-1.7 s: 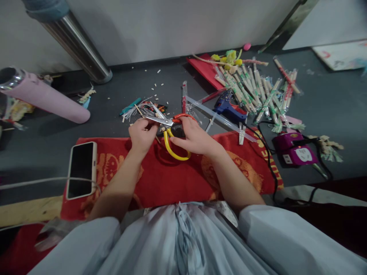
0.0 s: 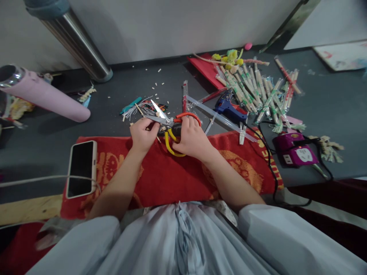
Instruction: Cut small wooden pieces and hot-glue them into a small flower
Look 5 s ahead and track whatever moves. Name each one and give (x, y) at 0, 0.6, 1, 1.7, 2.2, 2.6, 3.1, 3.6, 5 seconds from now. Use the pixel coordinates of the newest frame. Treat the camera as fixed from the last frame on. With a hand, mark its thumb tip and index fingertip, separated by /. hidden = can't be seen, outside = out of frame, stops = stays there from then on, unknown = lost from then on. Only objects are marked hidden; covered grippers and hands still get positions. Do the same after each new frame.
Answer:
right hand: (174, 141)/(178, 124) (177, 143)/(176, 122) (179, 144)/(175, 124) (174, 142)/(177, 137) (165, 141)/(178, 138) (169, 139)/(178, 138) (170, 138)/(177, 139) (167, 139)/(180, 139) (164, 137)/(178, 139)

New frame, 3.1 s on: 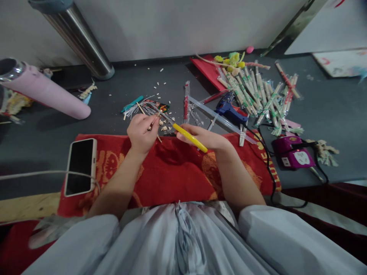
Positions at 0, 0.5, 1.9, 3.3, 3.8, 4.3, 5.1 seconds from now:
left hand: (158, 118)/(159, 118) (158, 117)/(159, 123) (158, 116)/(157, 127) (162, 118)/(156, 133) (164, 121)/(162, 129) (165, 121)/(160, 134) (163, 120)/(161, 129)
right hand: (172, 138)/(179, 139) (168, 138)/(182, 139) (166, 136)/(179, 139) (167, 139)/(179, 133) (165, 141)/(176, 125) (167, 137)/(180, 129) (167, 141)/(178, 124)

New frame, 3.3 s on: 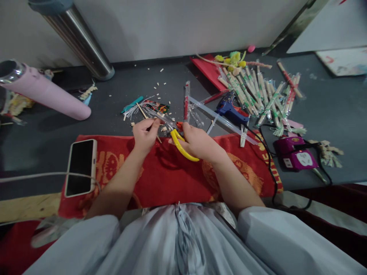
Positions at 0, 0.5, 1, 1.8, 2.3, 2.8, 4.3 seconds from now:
left hand: (161, 119)/(156, 133) (163, 122)/(162, 130) (165, 122)/(160, 135) (163, 121)/(161, 129) (168, 123)/(162, 135) (165, 121)/(164, 131) (164, 125)/(160, 134)
right hand: (166, 140)/(179, 133) (165, 142)/(176, 125) (167, 138)/(180, 129) (167, 142)/(178, 125) (167, 144)/(179, 127) (167, 144)/(180, 126) (167, 139)/(180, 129)

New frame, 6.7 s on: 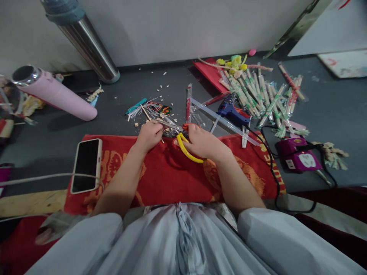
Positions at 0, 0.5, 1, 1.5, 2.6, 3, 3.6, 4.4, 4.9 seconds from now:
scissors with yellow and red handles: (181, 133) (185, 129) (189, 120) (186, 118) (186, 118) (189, 116) (180, 124) (178, 129) (178, 129)
short thin wooden stick: (164, 126) (162, 123) (167, 123) (175, 129) (175, 129) (172, 126) (160, 118) stops
left hand: (163, 127)/(163, 134) (162, 124)/(163, 127) (167, 125)/(165, 124) (173, 131)/(173, 130) (173, 132)/(173, 132) (171, 130)/(169, 132) (161, 121)/(159, 130) (158, 121)/(158, 128) (158, 121)/(159, 128)
right hand: (174, 140)/(186, 131) (177, 138)/(190, 126) (182, 126)/(192, 119) (176, 121)/(180, 123) (174, 130)/(182, 122) (178, 127)/(185, 120) (174, 132)/(182, 126) (172, 138)/(180, 128) (172, 139)/(180, 128)

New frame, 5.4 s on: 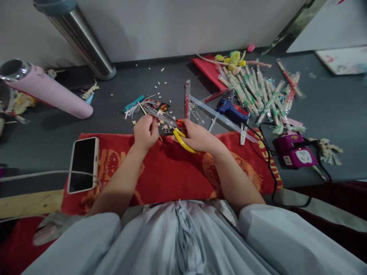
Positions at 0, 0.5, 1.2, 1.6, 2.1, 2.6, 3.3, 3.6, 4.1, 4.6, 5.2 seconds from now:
short thin wooden stick: (158, 114) (157, 114) (156, 110) (160, 104) (162, 101) (161, 101) (161, 102) (160, 103) (157, 110) (161, 116) (161, 119)
left hand: (156, 120)/(156, 127) (156, 119)/(157, 126) (156, 116)/(158, 123) (169, 125)/(164, 136) (176, 138)/(170, 136) (183, 143)/(176, 131) (183, 144)/(179, 129) (178, 141)/(178, 119) (158, 116)/(158, 113) (159, 121)/(162, 126) (161, 121)/(161, 131)
right hand: (170, 138)/(178, 128) (171, 136)/(180, 130) (167, 135)/(180, 135) (165, 131)/(178, 132) (170, 129)/(179, 131) (171, 129)/(178, 130) (170, 129)/(178, 129) (171, 129)/(178, 130) (177, 133)/(182, 127) (169, 132)/(181, 124) (171, 132)/(182, 129)

